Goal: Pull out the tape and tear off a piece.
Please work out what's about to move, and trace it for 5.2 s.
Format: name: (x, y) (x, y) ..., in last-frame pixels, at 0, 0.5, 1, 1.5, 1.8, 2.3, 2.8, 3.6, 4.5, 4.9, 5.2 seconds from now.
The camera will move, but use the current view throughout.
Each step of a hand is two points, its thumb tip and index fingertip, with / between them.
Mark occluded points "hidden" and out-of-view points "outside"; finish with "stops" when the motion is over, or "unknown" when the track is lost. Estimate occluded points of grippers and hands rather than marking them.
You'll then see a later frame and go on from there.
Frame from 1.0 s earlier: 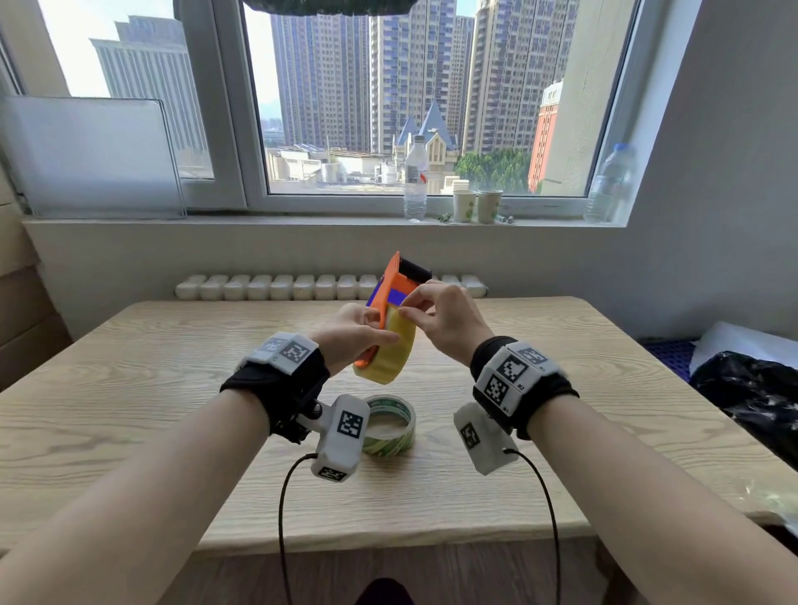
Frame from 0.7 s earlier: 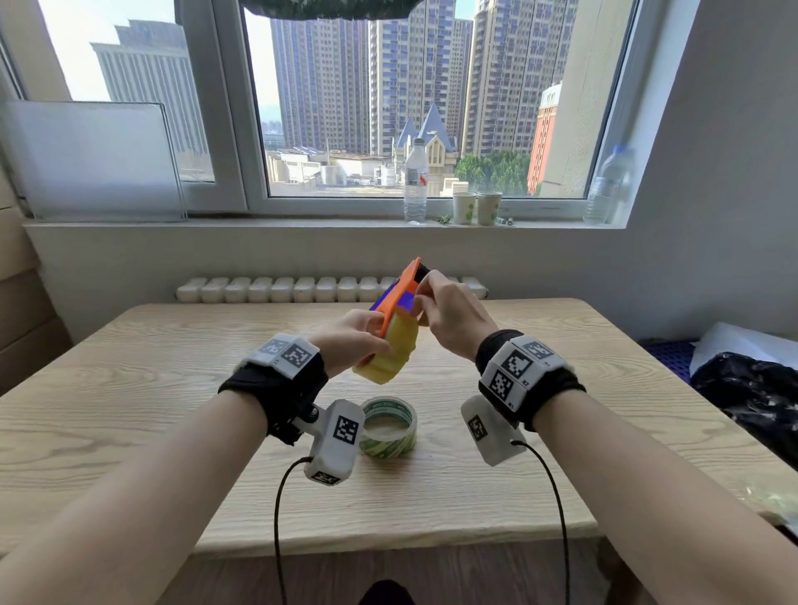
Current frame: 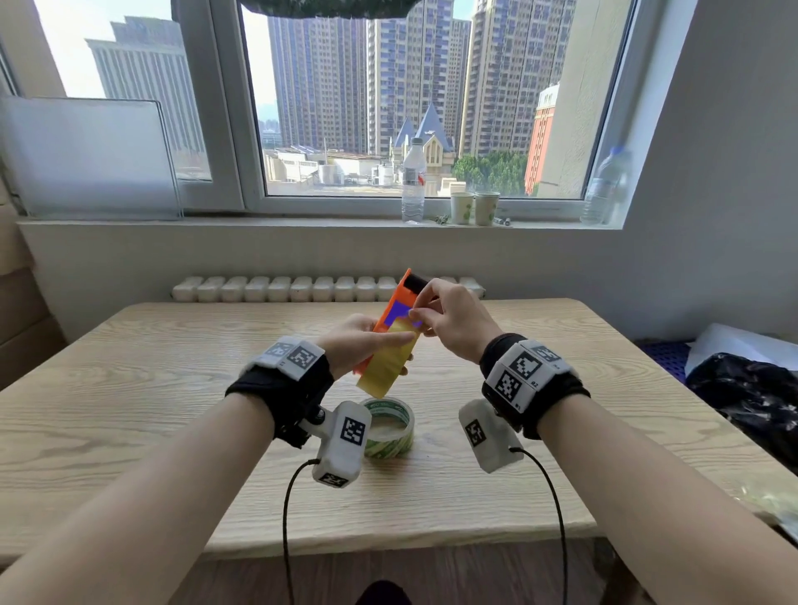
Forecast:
orange and purple tape dispenser with yellow tape roll: (393, 332) (396, 346) (398, 340) (399, 336) (401, 335) (403, 333) (407, 335) (414, 338) (402, 334) (400, 326) (404, 334)
left hand: (411, 341)/(412, 346) (404, 351)/(405, 361) (403, 348)/(404, 351) (414, 345)/(404, 348) (410, 356)/(404, 347) (405, 352)/(400, 342) (408, 342)/(403, 323) (406, 357)/(394, 354) (401, 328)/(388, 340) (401, 327)/(391, 333) (391, 356)/(404, 353)
right hand: (412, 313)/(414, 311) (414, 315)/(418, 313) (429, 298)/(430, 300) (430, 288)/(434, 292) (433, 285)/(440, 287) (434, 280)/(443, 282) (443, 278)/(453, 280) (452, 275)/(457, 280) (445, 279)/(447, 283) (445, 271)/(446, 274) (452, 269)/(453, 272)

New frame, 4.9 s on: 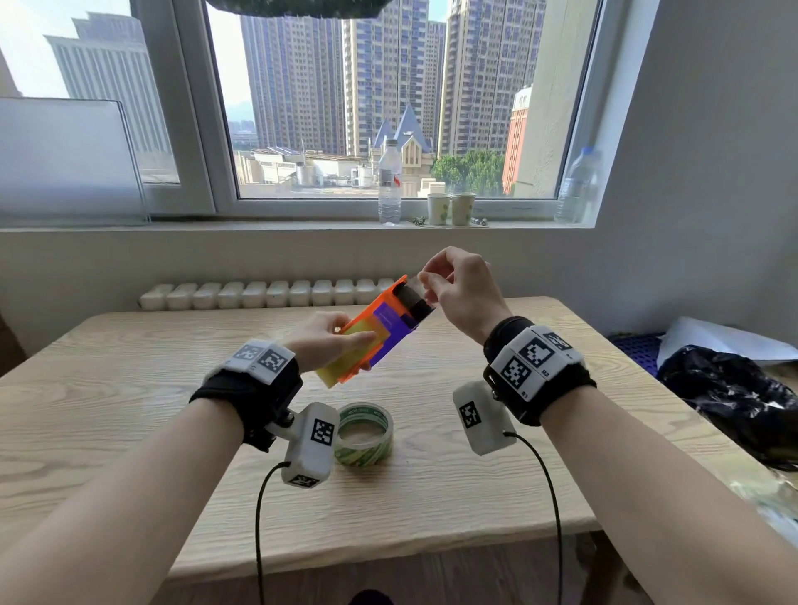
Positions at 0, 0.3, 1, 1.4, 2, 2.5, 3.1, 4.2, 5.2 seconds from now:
orange and purple tape dispenser with yellow tape roll: (375, 331) (378, 339) (376, 327) (380, 334) (379, 341) (379, 332) (383, 324) (333, 348) (341, 367)
small piece of clear tape: hidden (423, 289) (425, 282) (425, 281) (436, 289) (435, 294) hidden (423, 329) (416, 365)
left hand: (375, 332)/(367, 339) (365, 363)/(380, 358) (381, 316)/(376, 330) (377, 341)/(380, 343) (370, 356)/(378, 348) (373, 357)/(383, 338) (371, 346)/(386, 329) (335, 361)/(320, 365) (351, 403)/(331, 388)
right hand: (419, 274)/(419, 277) (425, 272)/(426, 275) (428, 266)/(430, 268) (431, 261)/(430, 263) (443, 275)/(444, 280) (436, 295)/(430, 296) (436, 295)/(423, 300) (434, 319)/(429, 323) (424, 350)/(419, 360)

